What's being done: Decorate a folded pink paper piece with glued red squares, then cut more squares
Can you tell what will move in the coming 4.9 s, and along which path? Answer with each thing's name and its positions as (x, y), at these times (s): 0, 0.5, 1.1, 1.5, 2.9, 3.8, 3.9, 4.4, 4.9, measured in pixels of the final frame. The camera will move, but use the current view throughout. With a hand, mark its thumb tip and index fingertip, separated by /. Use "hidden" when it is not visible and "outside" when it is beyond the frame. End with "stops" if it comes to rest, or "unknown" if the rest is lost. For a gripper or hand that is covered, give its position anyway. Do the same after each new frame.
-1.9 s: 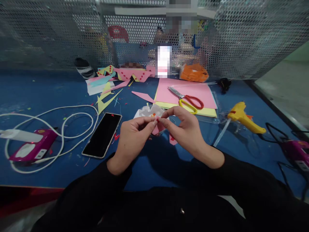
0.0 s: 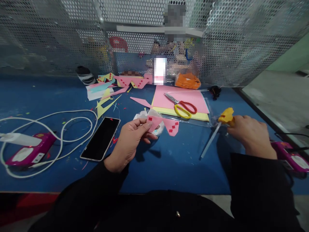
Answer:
yellow hot glue gun: (230, 119) (239, 104) (176, 142) stops
right hand: (231, 125)/(231, 127) (226, 111)/(223, 112) (172, 145)/(173, 144) (172, 146)/(172, 144) (171, 145)/(174, 146) stops

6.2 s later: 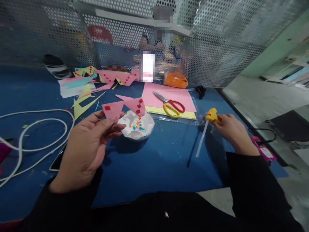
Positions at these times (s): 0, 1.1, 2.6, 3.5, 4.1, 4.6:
left hand: (119, 115)/(115, 113) (121, 118)/(121, 112) stops
right hand: (213, 120)/(214, 122) (139, 124)/(142, 130) unknown

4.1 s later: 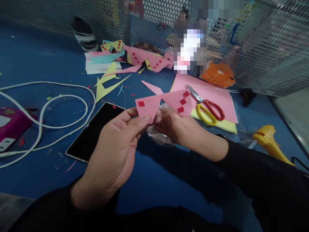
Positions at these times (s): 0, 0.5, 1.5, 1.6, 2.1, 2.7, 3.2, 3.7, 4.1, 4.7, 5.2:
right hand: (158, 125)/(160, 127) (159, 123)/(160, 126) (159, 125)/(160, 129) (159, 125)/(159, 128) (160, 125)/(159, 128) (162, 118)/(161, 121) (170, 118)/(171, 119) (172, 123)/(174, 120) (172, 121)/(173, 120) (173, 115)/(180, 121) (176, 112)/(180, 119)

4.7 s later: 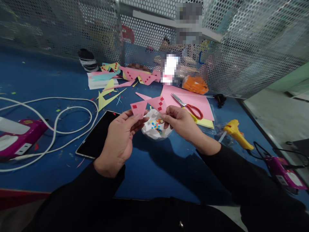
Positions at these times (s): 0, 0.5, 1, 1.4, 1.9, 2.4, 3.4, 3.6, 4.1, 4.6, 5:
folded pink paper wings with red squares: (149, 104) (149, 105) (148, 104) (169, 115) (182, 122) (180, 125) (176, 122) stops
left hand: (143, 113)/(142, 110) (143, 114)/(142, 110) (144, 113)/(142, 110) (164, 116)/(157, 111) (180, 127)/(172, 119) (178, 133)/(179, 135) (177, 131)/(177, 129) (176, 130)/(177, 130) (175, 127)/(178, 129) (177, 128)/(178, 131) (176, 131)/(177, 132)
right hand: (160, 115)/(165, 118) (162, 113)/(165, 117) (162, 112)/(165, 118) (194, 112)/(193, 116) (186, 120)/(184, 125) (183, 121)/(182, 126) (175, 127)/(172, 126) (175, 126)/(172, 125) (176, 127)/(173, 126) stops

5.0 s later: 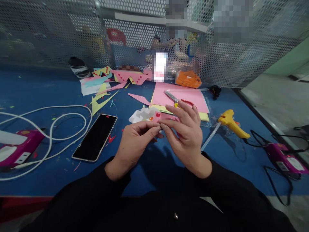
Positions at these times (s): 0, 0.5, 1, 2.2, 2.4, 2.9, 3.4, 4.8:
folded pink paper wings with red squares: (164, 118) (165, 118) (165, 118) (163, 125) (163, 125) (163, 126) stops
right hand: (165, 124)/(159, 124) (172, 120)/(167, 119) (164, 124)/(165, 126) (165, 124)/(166, 130) (165, 124)/(166, 130) (165, 124)/(166, 127) (170, 123)/(170, 118) (169, 124)/(170, 121)

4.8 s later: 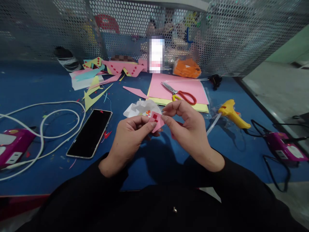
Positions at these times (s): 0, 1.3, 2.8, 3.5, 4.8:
folded pink paper wings with red squares: (159, 122) (158, 124) (164, 112) (160, 106) (159, 105)
yellow hot glue gun: (232, 114) (232, 114) (229, 110) (206, 131) (181, 141)
small red paper square: (156, 121) (155, 119) (151, 113) (149, 110) (149, 110)
left hand: (160, 122)/(159, 127) (158, 118)/(159, 128) (155, 114)/(151, 118) (155, 115)/(151, 115) (155, 117)/(151, 114)
right hand: (165, 116)/(165, 113) (165, 117)/(164, 114) (231, 118)/(229, 117) (194, 138)/(188, 128) (173, 141)/(175, 144)

